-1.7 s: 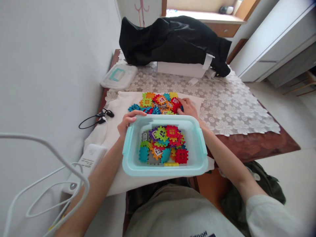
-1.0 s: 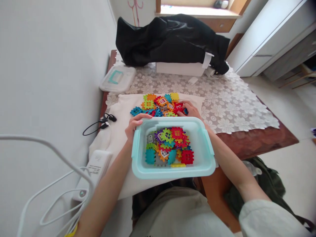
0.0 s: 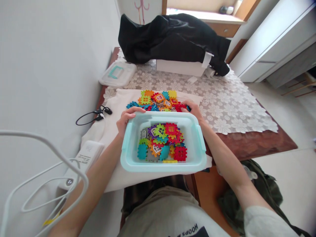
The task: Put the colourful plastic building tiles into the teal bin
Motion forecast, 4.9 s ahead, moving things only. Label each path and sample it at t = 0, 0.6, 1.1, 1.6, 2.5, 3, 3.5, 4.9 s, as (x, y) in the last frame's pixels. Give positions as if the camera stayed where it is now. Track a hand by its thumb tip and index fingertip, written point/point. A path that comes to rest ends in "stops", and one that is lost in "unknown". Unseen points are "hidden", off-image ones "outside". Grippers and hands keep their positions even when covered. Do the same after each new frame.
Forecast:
bunch of red, blue and orange tiles: (184, 107) (194, 103) (200, 99) (202, 102) (175, 138) stops
left hand: (140, 123)/(135, 120) (136, 114)/(136, 119) (138, 118)/(135, 120) (137, 115)/(137, 119) (137, 117)/(135, 120) (139, 120)/(135, 119) (139, 120)/(135, 119) (140, 123)/(137, 120)
right hand: (182, 109)/(179, 107) (194, 98)/(197, 99) (200, 97)/(204, 99) (204, 96)/(203, 93) (198, 96)/(188, 98) (183, 117)/(179, 111) (180, 113)/(179, 107) (178, 120)/(174, 119)

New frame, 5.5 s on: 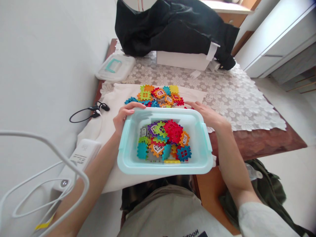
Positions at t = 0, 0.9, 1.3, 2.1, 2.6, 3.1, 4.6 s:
left hand: (136, 118)/(133, 118) (137, 116)/(134, 117) (135, 111)/(135, 117) stops
right hand: (188, 116)/(184, 108) (183, 116)/(178, 114) (179, 110)/(175, 104) (176, 108)/(177, 100) (178, 107)/(176, 102) (177, 108)/(178, 108) (177, 108)/(177, 107)

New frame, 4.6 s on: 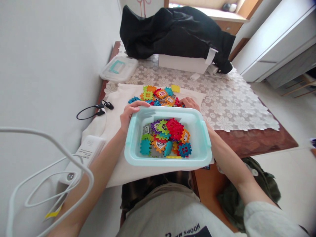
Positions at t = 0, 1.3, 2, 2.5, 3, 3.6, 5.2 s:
bunch of red and green window tiles: (179, 103) (180, 103) (179, 104) (181, 103) (181, 103) (179, 104) (174, 146)
right hand: (178, 108)/(178, 107) (179, 109)/(177, 101) (178, 110)/(174, 98) (178, 110)/(177, 98) (179, 110)/(178, 108) (180, 111)/(176, 102) unknown

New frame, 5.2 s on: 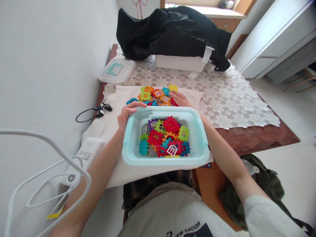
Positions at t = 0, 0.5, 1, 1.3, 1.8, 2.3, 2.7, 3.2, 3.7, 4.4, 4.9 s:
bunch of yellow and blue tiles: (170, 89) (170, 89) (170, 89) (170, 89) (170, 89) (170, 89) (170, 89) (170, 89) (170, 94) (170, 97) (170, 98)

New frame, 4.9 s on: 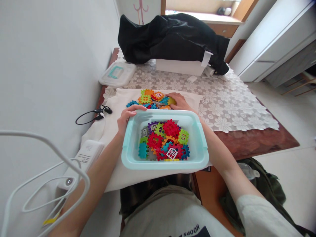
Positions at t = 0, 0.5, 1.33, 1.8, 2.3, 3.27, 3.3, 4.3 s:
bunch of yellow and blue tiles: (170, 101) (171, 101) (174, 101) (185, 102) (184, 104) stops
right hand: (171, 106)/(165, 96) (171, 105)/(168, 97) (173, 103)/(173, 97) (184, 103)/(181, 98) (184, 102)/(182, 100) (179, 109)/(184, 105) (180, 108)/(184, 104) (182, 108)/(180, 103)

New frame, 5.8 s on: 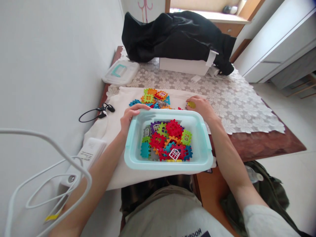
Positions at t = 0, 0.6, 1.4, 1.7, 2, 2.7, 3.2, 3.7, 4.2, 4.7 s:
bunch of yellow and blue tiles: (191, 105) (189, 106) (186, 107) (186, 106) (185, 107) (184, 106) (182, 107) stops
right hand: (188, 106)/(185, 103) (185, 109)/(182, 106) (186, 113)/(181, 110) (184, 112)/(181, 106) (182, 112)/(179, 107) (182, 111)/(180, 105) (176, 116)/(173, 113) (176, 113)/(175, 112) (175, 116)/(172, 114) (176, 111)/(175, 111)

